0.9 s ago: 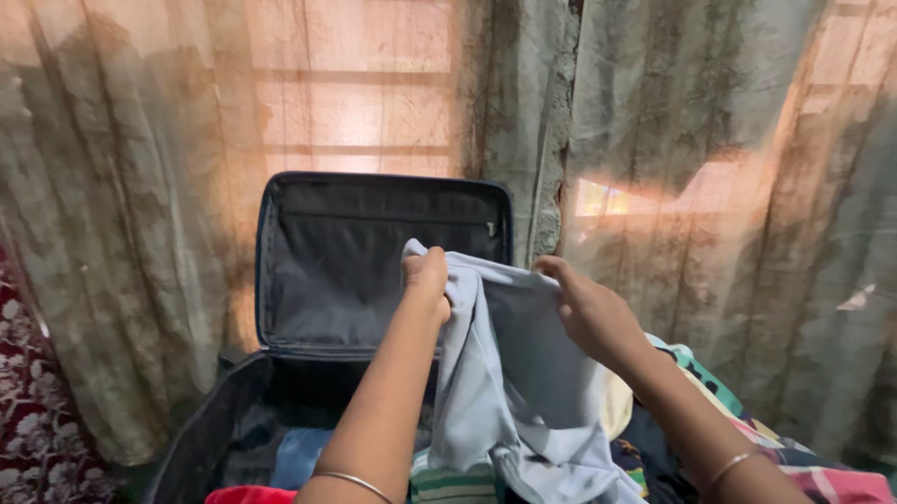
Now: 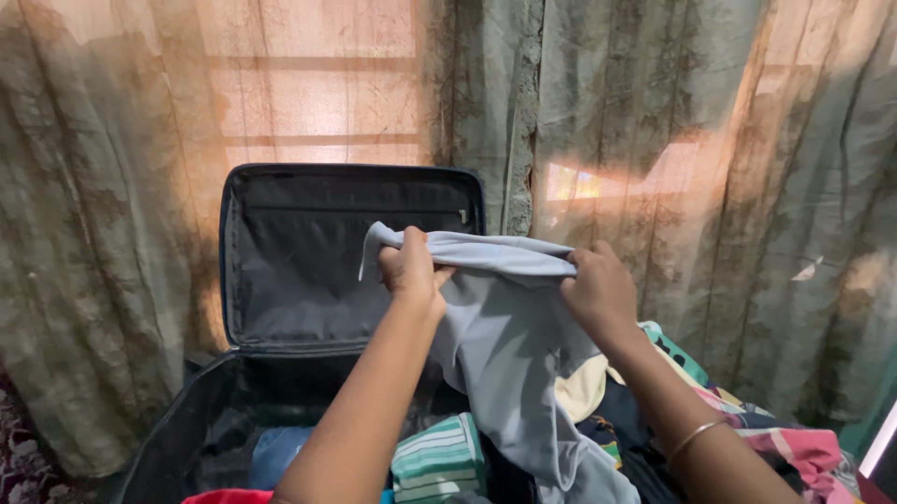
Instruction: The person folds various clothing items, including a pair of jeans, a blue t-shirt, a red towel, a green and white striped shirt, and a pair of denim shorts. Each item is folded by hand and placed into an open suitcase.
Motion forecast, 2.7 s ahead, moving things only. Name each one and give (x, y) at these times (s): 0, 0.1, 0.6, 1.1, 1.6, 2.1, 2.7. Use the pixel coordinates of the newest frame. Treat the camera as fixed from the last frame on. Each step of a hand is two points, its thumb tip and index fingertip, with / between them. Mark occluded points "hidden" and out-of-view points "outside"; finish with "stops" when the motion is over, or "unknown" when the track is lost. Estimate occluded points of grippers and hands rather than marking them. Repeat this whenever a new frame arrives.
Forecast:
light blue-gray garment: (512, 350) (504, 348) (501, 380) (441, 384) (391, 338) (386, 360) (376, 366)
left hand: (420, 233)/(420, 233) (417, 239)/(415, 241) (480, 309)/(476, 294) (453, 320)/(450, 301) (362, 273)/(362, 266) (363, 332)/(371, 320) (366, 299)/(363, 288)
right hand: (573, 280)/(567, 263) (569, 279)/(563, 264) (468, 289)/(455, 256) (429, 268)/(416, 241) (459, 359)/(447, 353) (423, 287)/(420, 307) (402, 337)/(395, 310)

